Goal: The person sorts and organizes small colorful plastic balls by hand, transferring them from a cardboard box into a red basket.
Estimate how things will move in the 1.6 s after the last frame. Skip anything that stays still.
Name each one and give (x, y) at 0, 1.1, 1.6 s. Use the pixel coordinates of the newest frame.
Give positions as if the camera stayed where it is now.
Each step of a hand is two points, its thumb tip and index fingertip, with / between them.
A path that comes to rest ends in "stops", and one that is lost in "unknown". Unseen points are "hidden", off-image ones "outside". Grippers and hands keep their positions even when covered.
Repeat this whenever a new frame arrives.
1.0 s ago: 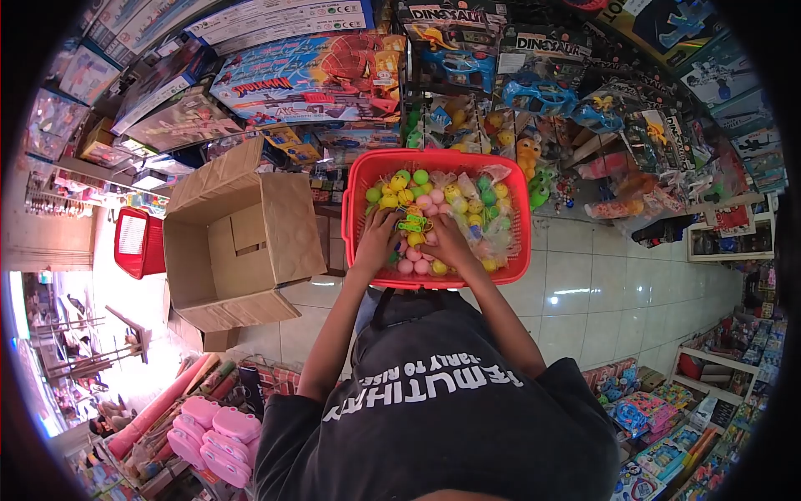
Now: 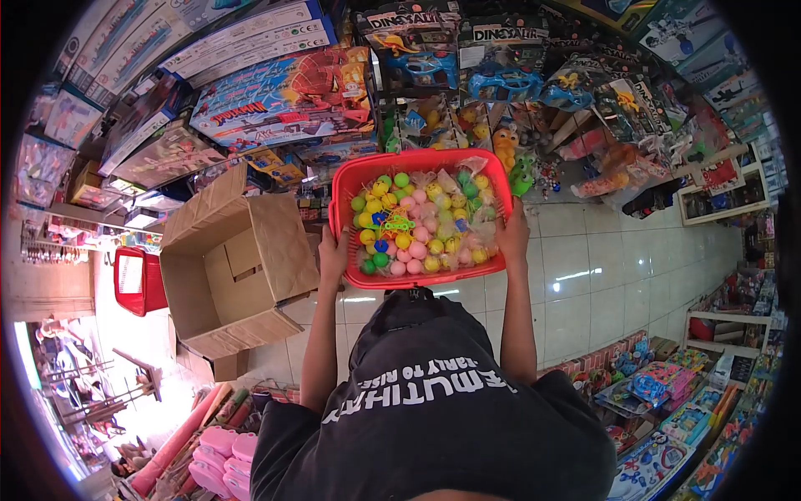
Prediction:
red plastic basket of colorful balls: (422, 219) (482, 294) (575, 337)
left hand: (345, 230)/(338, 230) (420, 245)/(415, 234) (562, 282)/(557, 273)
right hand: (502, 216)/(513, 203) (542, 338)/(543, 338) (596, 380)/(595, 382)

